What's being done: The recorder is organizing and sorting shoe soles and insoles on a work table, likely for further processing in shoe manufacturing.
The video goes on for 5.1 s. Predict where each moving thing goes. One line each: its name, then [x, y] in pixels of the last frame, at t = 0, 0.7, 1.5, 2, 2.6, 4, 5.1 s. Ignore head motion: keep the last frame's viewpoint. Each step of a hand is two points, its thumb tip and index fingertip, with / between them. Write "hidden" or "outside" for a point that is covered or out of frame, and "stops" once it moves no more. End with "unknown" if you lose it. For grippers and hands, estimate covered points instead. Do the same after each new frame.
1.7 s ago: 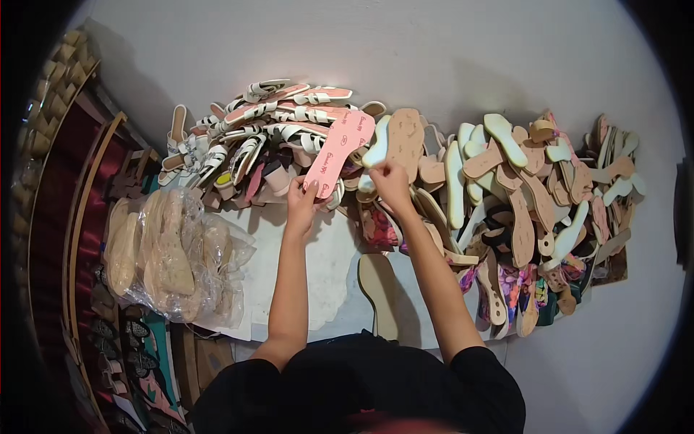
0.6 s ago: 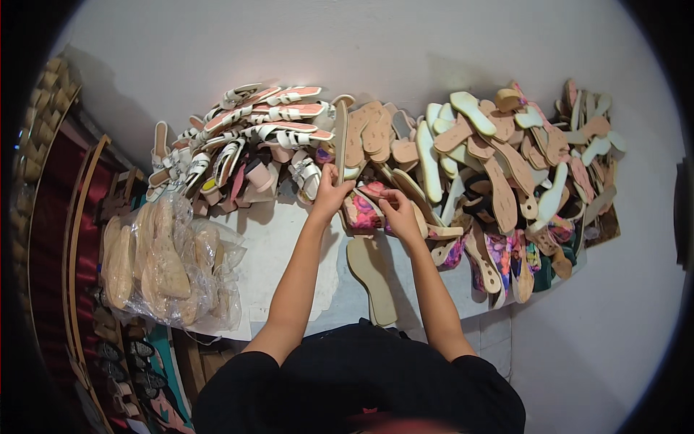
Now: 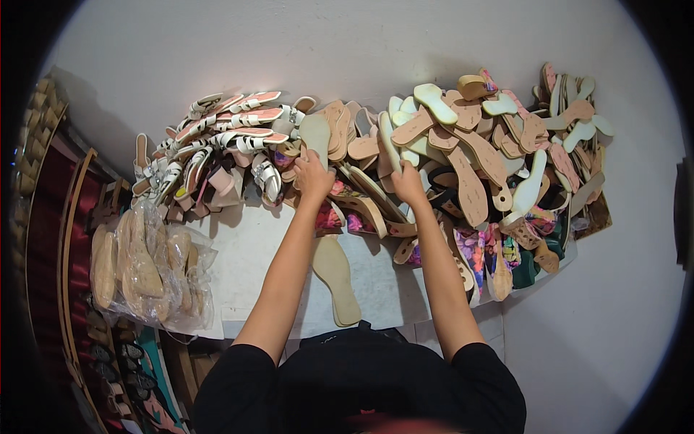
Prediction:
pink printed insole with grey back: [314, 143] [332, 106] [354, 100] [387, 98] [393, 84] [379, 144] [333, 128]
white foam insole: [389, 143] [372, 114] [351, 134] [340, 145] [340, 145] [340, 145] hidden
white-backed tan insole: [436, 103] [436, 103] [455, 79] [438, 90] [449, 89] [459, 98] hidden
tan printed insole: hidden hidden hidden hidden hidden [413, 103] [391, 96]
left hand: [330, 174]/[316, 157] [347, 141]/[327, 138] [359, 138]/[336, 132] [401, 118]/[399, 123] [408, 102]/[416, 101] [402, 159]/[407, 159] [332, 175]/[325, 157]
right hand: [395, 171]/[405, 161] [386, 139]/[385, 124] [458, 106]/[461, 97] [431, 130]/[428, 114] [432, 128]/[442, 99] [402, 138]/[396, 107] [416, 117]/[412, 113]

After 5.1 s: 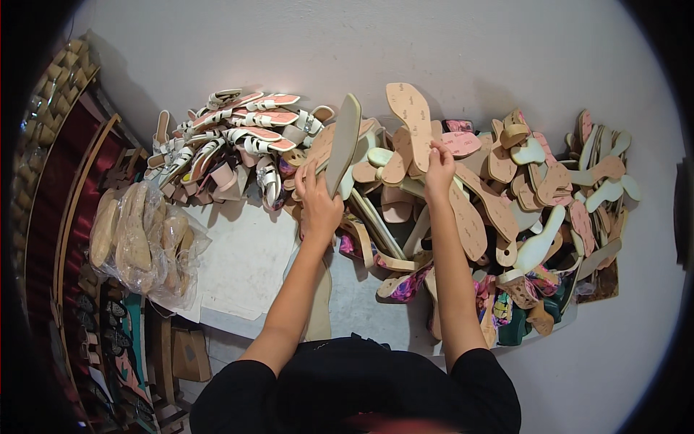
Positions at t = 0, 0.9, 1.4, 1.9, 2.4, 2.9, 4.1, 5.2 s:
pink printed insole with grey back: [342, 146] [341, 152] [359, 170] [348, 179] [288, 228] [276, 261] [306, 272] [314, 293]
pink printed insole with grey back: [460, 143] [458, 141] [476, 93] [341, 188] [339, 240] [284, 261] [306, 271] [315, 294]
tan printed insole: [412, 122] [354, 160] stops
left hand: [331, 195]/[328, 175] [341, 184]/[346, 183] [339, 186]/[368, 191] [348, 210]/[360, 196] [316, 248]/[306, 232] [280, 256]/[296, 241] [319, 281]/[322, 269] [316, 274]/[304, 259]
right hand: [433, 149]/[430, 143] [455, 147]/[469, 150] [480, 98]/[486, 96] [338, 208]/[353, 165] [335, 232]/[371, 204] [310, 246]/[330, 220] [329, 268]/[339, 255] [324, 276]/[340, 263]

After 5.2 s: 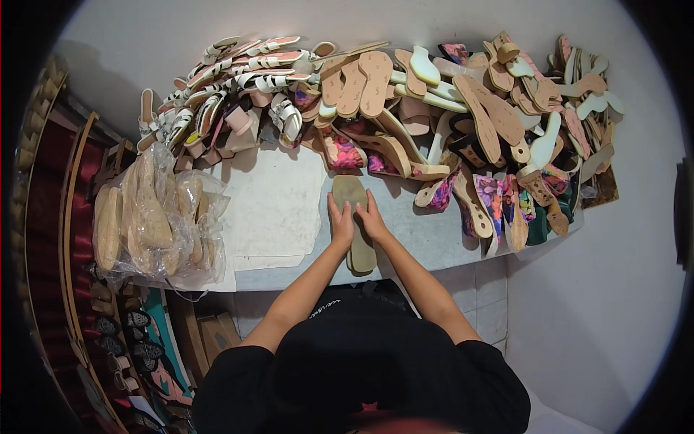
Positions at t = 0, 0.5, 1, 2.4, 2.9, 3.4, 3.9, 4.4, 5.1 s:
pink printed insole with grey back: [352, 220] [351, 221] [390, 208] stops
pink printed insole with grey back: [355, 220] [354, 221] [394, 206] stops
pair of tan insoles with white backs: [486, 116] [486, 116] [486, 116] [484, 111] [430, 40] [368, 69] stops
white-backed tan insole: [424, 65] [424, 65] [424, 65] [424, 65] [424, 65] [416, 60] [467, 44] [443, 63] [405, 41]
tan insole with pale back: hidden hidden hidden hidden [411, 82] [411, 82] [411, 63] [417, 40] [412, 35]
left hand: [347, 203]/[330, 193] [354, 206]/[330, 189] [416, 160]/[410, 143] [470, 111]/[485, 88] [416, 65]/[408, 46] [358, 72]/[341, 55] [410, 96]/[414, 75] [392, 55]/[399, 51] [386, 70]/[392, 60]
right hand: [356, 203]/[367, 189] [355, 203]/[367, 188] [452, 165]/[453, 156] [506, 112]/[496, 109] [476, 89]/[470, 86] [425, 80]/[418, 66] [503, 56]/[493, 57] [485, 50]/[487, 47] [434, 115]/[427, 82]

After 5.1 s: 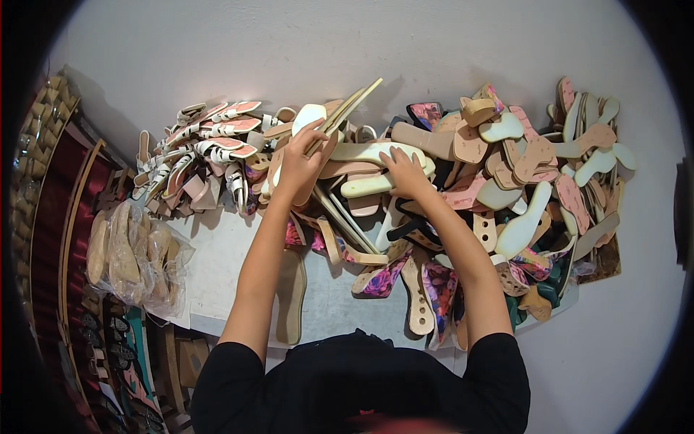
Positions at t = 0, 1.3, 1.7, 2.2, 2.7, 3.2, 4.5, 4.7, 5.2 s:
pink printed insole with grey back: [464, 195] [464, 195] [464, 195] [470, 193] [479, 193] [478, 192] [503, 196] [495, 204] [455, 221]
white-backed tan insole: [347, 112] [358, 123] [362, 141] [359, 147] stops
tan insole with pale back: [352, 105] [385, 114] [385, 139] [378, 148] stops
bunch of white-backed tan insoles: [380, 171] [382, 185] [392, 176] stops
small stack of tan insoles: [532, 158] [532, 158] [532, 158] [532, 158] [532, 158] [533, 161] [534, 177] stops
left hand: [317, 150]/[323, 139] [359, 171]/[367, 162] [390, 175]/[384, 159] [457, 205]/[461, 188] [451, 211]/[453, 189] [452, 206]/[452, 196] [491, 174]/[501, 190] [486, 195]/[493, 192] [456, 223]/[452, 214]
right hand: [392, 190]/[386, 153] [394, 151]/[389, 147] [488, 141]/[495, 140] [476, 206]/[476, 191] [495, 222]/[497, 202] [511, 187]/[514, 178] [485, 231]/[485, 228] [464, 255]/[469, 245] [436, 257]/[450, 237]

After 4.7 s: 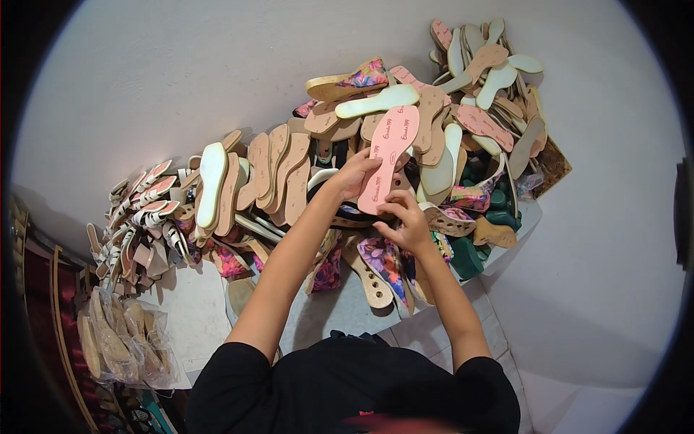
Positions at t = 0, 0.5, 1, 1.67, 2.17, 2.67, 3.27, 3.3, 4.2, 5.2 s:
pink printed insole with grey back: [387, 158] [356, 192] [376, 187] [398, 176] [398, 169] [404, 160] [400, 165] [401, 165] [386, 178] [266, 293]
bunch of pink insoles with grey backs: [485, 126] [485, 126] [485, 126] [473, 125] [508, 107] [417, 145] [425, 158] [425, 158] [416, 164] [308, 251]
left hand: [382, 156]/[391, 151] [361, 193]/[360, 187] [384, 191]/[389, 181] [389, 169]/[400, 172] [391, 173]/[398, 167] [395, 151]/[409, 151] [388, 162]/[402, 161] [390, 162]/[398, 159] [367, 176]/[389, 165] [266, 293]/[264, 285]
right hand: [382, 218]/[382, 207] [354, 230]/[358, 207] [430, 212]/[429, 201] [498, 148]/[494, 123] [507, 127]/[498, 125] [419, 184]/[440, 149] [430, 189]/[419, 175] [431, 189]/[419, 175] [414, 200]/[419, 175] [316, 292]/[304, 262]

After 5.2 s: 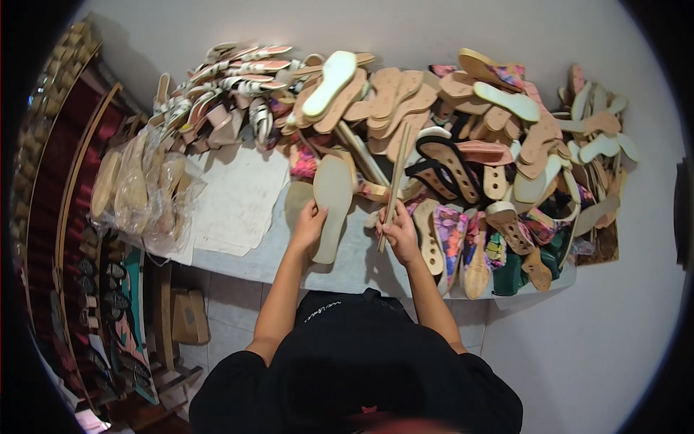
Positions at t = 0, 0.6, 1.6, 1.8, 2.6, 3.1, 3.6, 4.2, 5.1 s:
pink printed insole with grey back: [331, 206] [299, 224] [262, 224] stops
bunch of pink insoles with grey backs: [395, 187] [338, 204] [304, 227] [309, 226] [304, 226] [298, 224] stops
left hand: [326, 207]/[327, 200] [297, 226]/[288, 210] [262, 224]/[255, 215] [271, 217]/[261, 208] [300, 207]/[286, 197] [397, 186]/[389, 165] [506, 167]/[493, 145] [522, 154]/[522, 135] [537, 121]/[528, 111]
right hand: [385, 227]/[385, 195] [328, 238]/[336, 213] [306, 231]/[321, 210] [321, 220]/[336, 206] [318, 211]/[334, 198] [447, 196]/[445, 189] [551, 165]/[551, 160] [548, 131]/[550, 135] [583, 109]/[586, 109]

